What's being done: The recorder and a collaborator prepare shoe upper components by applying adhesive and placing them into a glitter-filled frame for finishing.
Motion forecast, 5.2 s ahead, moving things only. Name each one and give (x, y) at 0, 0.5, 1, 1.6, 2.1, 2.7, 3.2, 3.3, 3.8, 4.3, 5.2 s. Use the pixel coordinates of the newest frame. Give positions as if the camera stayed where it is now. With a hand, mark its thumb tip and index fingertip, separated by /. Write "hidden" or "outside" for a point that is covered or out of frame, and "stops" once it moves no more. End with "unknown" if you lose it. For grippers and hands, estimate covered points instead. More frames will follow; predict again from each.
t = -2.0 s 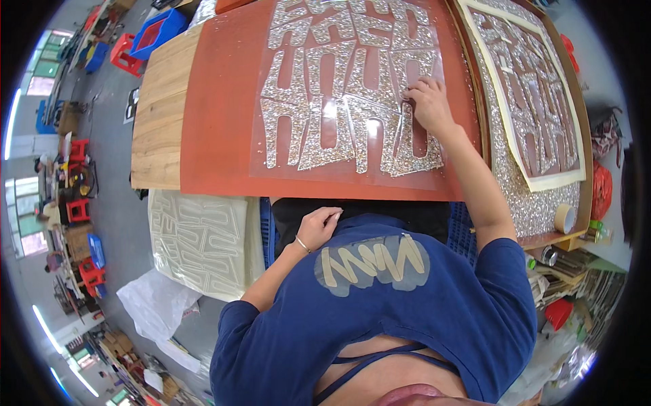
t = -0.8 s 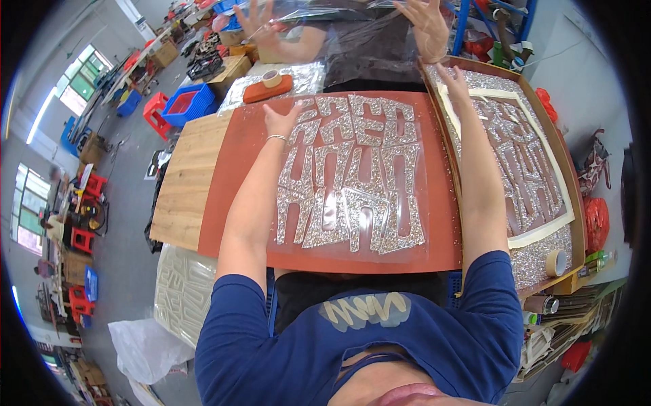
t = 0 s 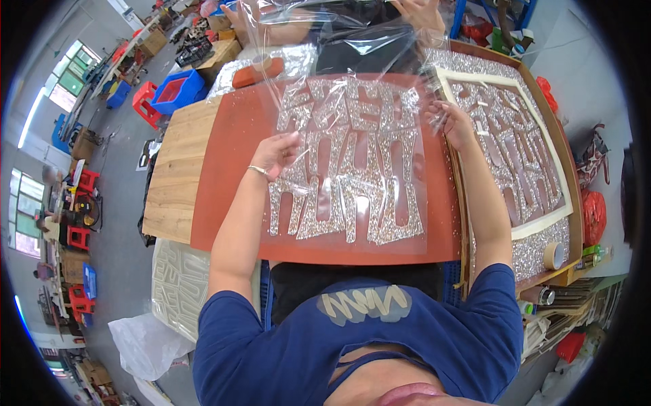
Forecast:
plain clear plastic film: (351, 76) (351, 152) (341, 173) (344, 171) (348, 175) (349, 174) (350, 171) (349, 171) (333, 175) (333, 174) (325, 177)
left hand: (292, 133)/(293, 137) (290, 217)/(289, 224) (266, 224)/(264, 236) (252, 229)/(255, 232) (256, 231)/(255, 237) (257, 231)/(255, 238) (258, 230)/(255, 236) (259, 229)/(254, 236) (264, 251)/(271, 231) (315, 205)/(291, 184) (298, 216)/(277, 203)
right hand: (445, 107)/(436, 103) (467, 200)/(486, 167) (439, 219)/(445, 204) (428, 232)/(432, 218) (424, 237)/(423, 228) (422, 238)/(421, 231) (417, 240)/(417, 233) (417, 240)/(417, 233) (429, 252)/(418, 235) (371, 221)/(382, 193) (312, 169)/(300, 155)

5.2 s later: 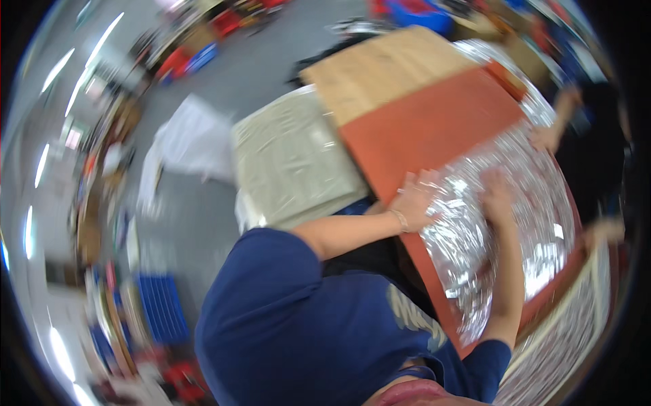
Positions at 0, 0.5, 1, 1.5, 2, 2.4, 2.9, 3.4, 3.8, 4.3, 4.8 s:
left hand: (441, 214)/(439, 185) (444, 203)/(439, 189) (436, 204)/(436, 198) (403, 252)/(405, 249) (328, 199)/(320, 180) (327, 202)/(325, 183) (317, 188)/(314, 184) (322, 185)/(315, 192) (318, 182)/(315, 183) (305, 164)/(301, 174) (274, 157)/(273, 163)
right hand: (480, 195)/(484, 176) (447, 166)/(453, 143) (516, 247)/(530, 237) (443, 249)/(456, 229) (426, 266)/(424, 254) (422, 269)/(419, 259) stops

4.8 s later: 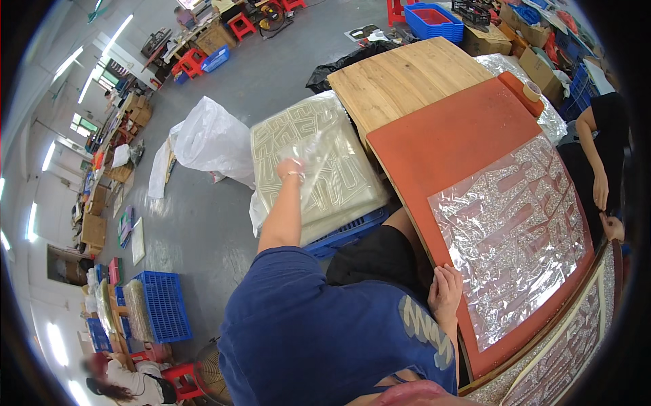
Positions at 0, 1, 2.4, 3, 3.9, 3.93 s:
clear sheet with shoe-upper outlines: (310, 157) (408, 180) (399, 182) (415, 201) (391, 181) (399, 180)
left hand: (297, 160)/(294, 166) (450, 250)/(457, 250) (440, 190)/(437, 167) (435, 184)/(431, 167) (420, 174)/(435, 166) (427, 180)/(435, 167)
right hand: (438, 278)/(438, 270) (464, 275)/(469, 256) (416, 268)/(422, 243) (408, 269)/(418, 245) (421, 271)/(419, 249) (421, 271)/(420, 249)

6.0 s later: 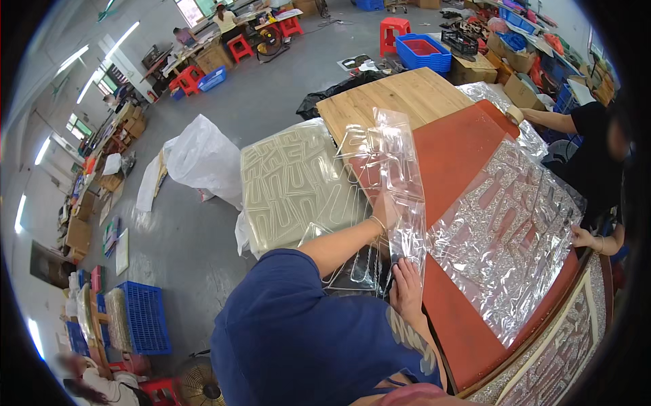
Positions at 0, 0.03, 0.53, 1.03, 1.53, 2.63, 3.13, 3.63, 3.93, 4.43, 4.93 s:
clear sheet with shoe-upper outlines: (376, 201) (378, 201) (371, 206) (369, 209) (371, 208) (391, 207) (399, 211) (495, 250) (510, 254) (502, 240) (502, 240)
left hand: (406, 202)/(407, 192) (402, 200)/(402, 191) (313, 306)/(306, 308) (302, 307)/(295, 311) (301, 308)/(296, 314) (334, 300)/(327, 308) (353, 286)/(348, 297) (326, 296)/(325, 309) (333, 305)/(324, 315) (306, 289)/(299, 295) (347, 305)/(347, 302)
right hand: (398, 283)/(398, 267) (399, 283)/(398, 268) (396, 286)/(395, 267) (396, 285)/(396, 267) (394, 286)/(393, 268) (429, 261)/(439, 236) (458, 224)/(454, 222) (535, 294)/(532, 294) (529, 308)/(539, 309) (424, 350)/(422, 344) (389, 393)/(393, 384)

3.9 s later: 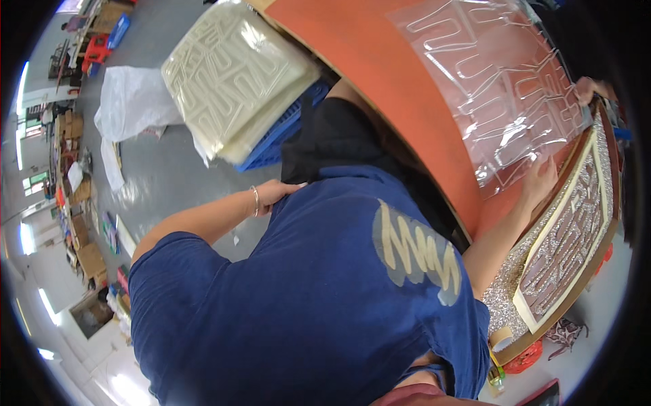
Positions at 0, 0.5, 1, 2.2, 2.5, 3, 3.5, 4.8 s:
clear sheet with shoe-upper outlines: (498, 86) (492, 71) stops
left hand: (305, 186)/(302, 201) (273, 179)/(268, 189) (318, 182)/(317, 177) (355, 185)/(361, 184) (337, 181)/(359, 179) (315, 162)/(317, 164) (285, 177)/(288, 179) (279, 183)/(279, 186)
right hand: (537, 154)/(548, 156) (429, 211)/(424, 204) (407, 269)/(407, 258) (399, 239)/(401, 230) (405, 256)/(412, 252) (404, 244)/(409, 241) (399, 245)/(402, 243) (403, 237)/(401, 237)

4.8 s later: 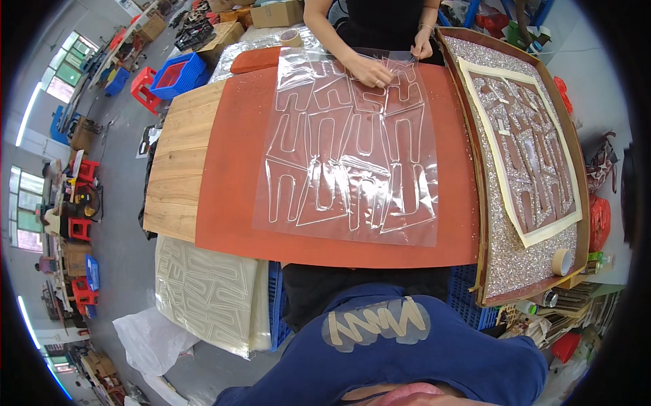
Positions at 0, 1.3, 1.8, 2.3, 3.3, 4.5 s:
left hand: (303, 338)/(306, 339) (344, 284)/(335, 282) (286, 290)/(285, 292) (327, 319)/(325, 313) (367, 222)/(351, 194) (317, 89)/(306, 79)
right hand: (415, 301)/(416, 300) (379, 270)/(381, 276) (372, 271)/(378, 282) (413, 305)/(413, 300) (378, 126)/(377, 98) (352, 83)/(348, 72)

